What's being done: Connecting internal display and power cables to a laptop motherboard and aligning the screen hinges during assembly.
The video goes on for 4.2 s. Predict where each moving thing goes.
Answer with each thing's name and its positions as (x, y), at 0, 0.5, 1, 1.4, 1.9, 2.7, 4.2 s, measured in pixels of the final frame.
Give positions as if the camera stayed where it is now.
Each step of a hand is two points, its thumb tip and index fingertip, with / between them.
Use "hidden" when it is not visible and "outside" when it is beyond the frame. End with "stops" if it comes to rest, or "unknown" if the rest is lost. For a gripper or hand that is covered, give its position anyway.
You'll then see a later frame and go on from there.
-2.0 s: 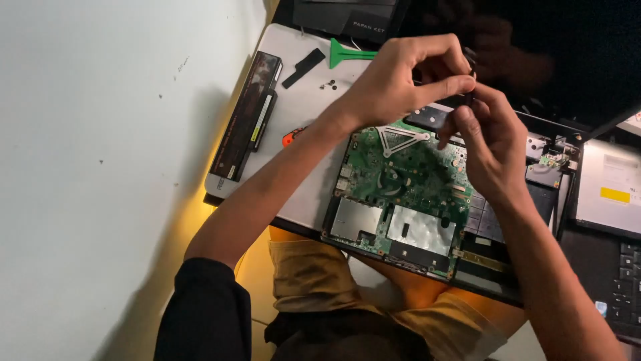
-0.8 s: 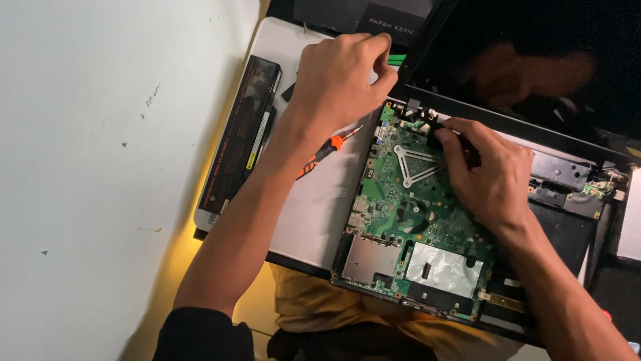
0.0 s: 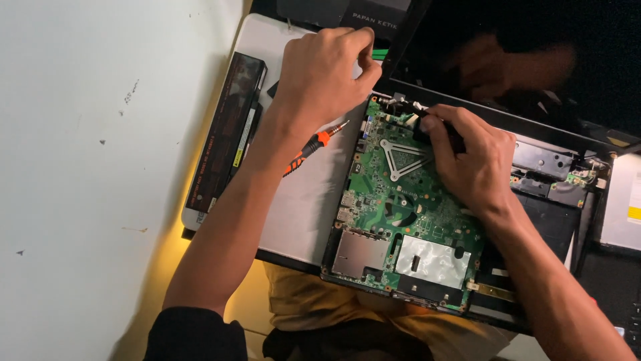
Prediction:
black tweezers: (437, 119) (445, 118) (442, 130) (434, 129) (434, 129) (437, 125) (473, 109)
left hand: (366, 59)/(359, 61) (370, 62)/(364, 65) (369, 61)/(365, 64) (369, 62)/(364, 67) (370, 61)/(366, 67) (368, 62)/(365, 69) (383, 71)/(378, 78)
right hand: (430, 117)/(430, 113) (435, 121)/(438, 110) (432, 134)/(440, 124) (427, 130)/(430, 120) (423, 129)/(427, 119) (426, 121)/(428, 121) (473, 115)/(471, 105)

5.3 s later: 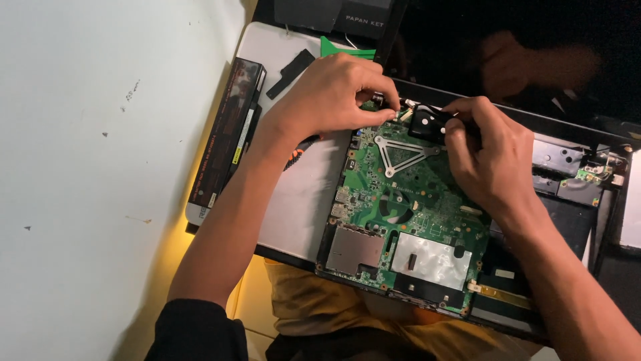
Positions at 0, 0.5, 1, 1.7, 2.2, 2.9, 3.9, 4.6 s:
black tweezers: (449, 116) (434, 121) (434, 124) (434, 120) (435, 119) (434, 120) (433, 122) (440, 120)
right hand: (457, 123)/(447, 114) (423, 122)/(430, 121) (420, 124)/(427, 127) (418, 117)/(423, 119) (417, 116)/(423, 119) (416, 116)/(420, 119) (414, 118)/(422, 120) (420, 117)/(428, 119)

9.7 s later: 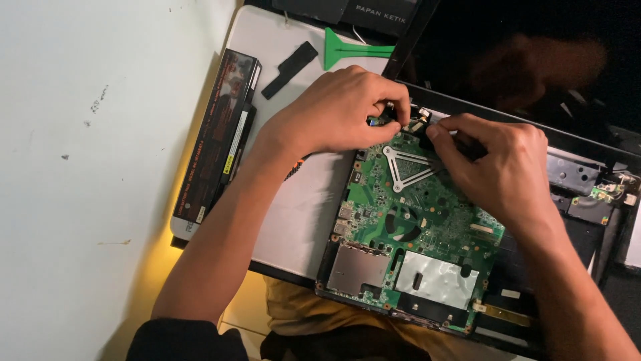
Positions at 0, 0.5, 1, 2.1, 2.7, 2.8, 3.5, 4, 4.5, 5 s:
black tweezers: (456, 135) (455, 136) (457, 137) (435, 116) (431, 117) (433, 118) (435, 148) (474, 115) (458, 126) (429, 115)
thin cable with white connector: (413, 123) (413, 124) (414, 124) (400, 104) (398, 107) (396, 107) (408, 128) (408, 121) (404, 113) (400, 110)
left hand: (396, 126)/(398, 128) (396, 124)/(401, 130) (395, 123)/(403, 130) (378, 99)/(382, 106) (379, 98)/(380, 109) (377, 91)/(377, 101) (391, 125)/(388, 129) (396, 119)/(381, 119) (392, 109)/(397, 110) (388, 113)/(388, 113)
right hand: (434, 130)/(436, 129) (434, 130)/(438, 129) (435, 132)/(439, 133) (425, 116)/(429, 107) (424, 114)/(424, 113) (427, 116)/(427, 115) (427, 143)/(428, 148) (467, 120)/(467, 113) (448, 130)/(454, 121) (422, 116)/(424, 106)

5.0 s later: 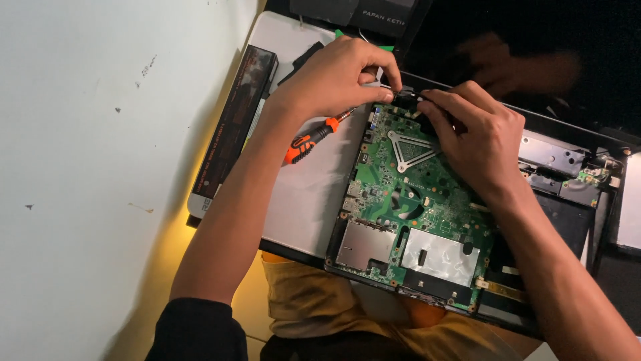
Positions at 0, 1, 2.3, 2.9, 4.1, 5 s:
black tweezers: (429, 99) (429, 101) (432, 110) (435, 112) (433, 111) (429, 108)
thin cable with white connector: (403, 95) (403, 95) (407, 107) stops
left hand: (392, 98)/(392, 98) (395, 100)/(400, 94) (397, 103)/(396, 108) (401, 106)/(402, 107) (399, 100)/(401, 108) (393, 104)/(395, 112)
right hand: (422, 101)/(424, 91) (422, 101)/(422, 99) (422, 111)/(424, 107) (422, 114)/(424, 105) (426, 109)/(423, 111) (425, 103)/(441, 115)

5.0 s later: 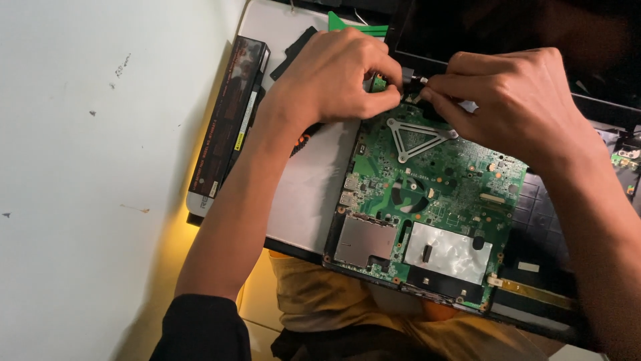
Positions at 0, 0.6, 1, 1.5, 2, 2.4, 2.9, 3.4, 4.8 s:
left hand: (391, 88)/(394, 97) (385, 87)/(397, 94) (388, 87)/(381, 95) (396, 90)/(402, 91) (393, 94)/(393, 99) (393, 97)/(393, 100) (396, 96)/(393, 101) (396, 96)/(395, 99) (396, 95)/(400, 96)
right hand: (427, 85)/(446, 97) (429, 75)/(449, 106) (420, 83)/(439, 100) (422, 78)/(448, 106) (425, 97)/(425, 93) (424, 99)/(428, 90) (423, 101)/(428, 89) stops

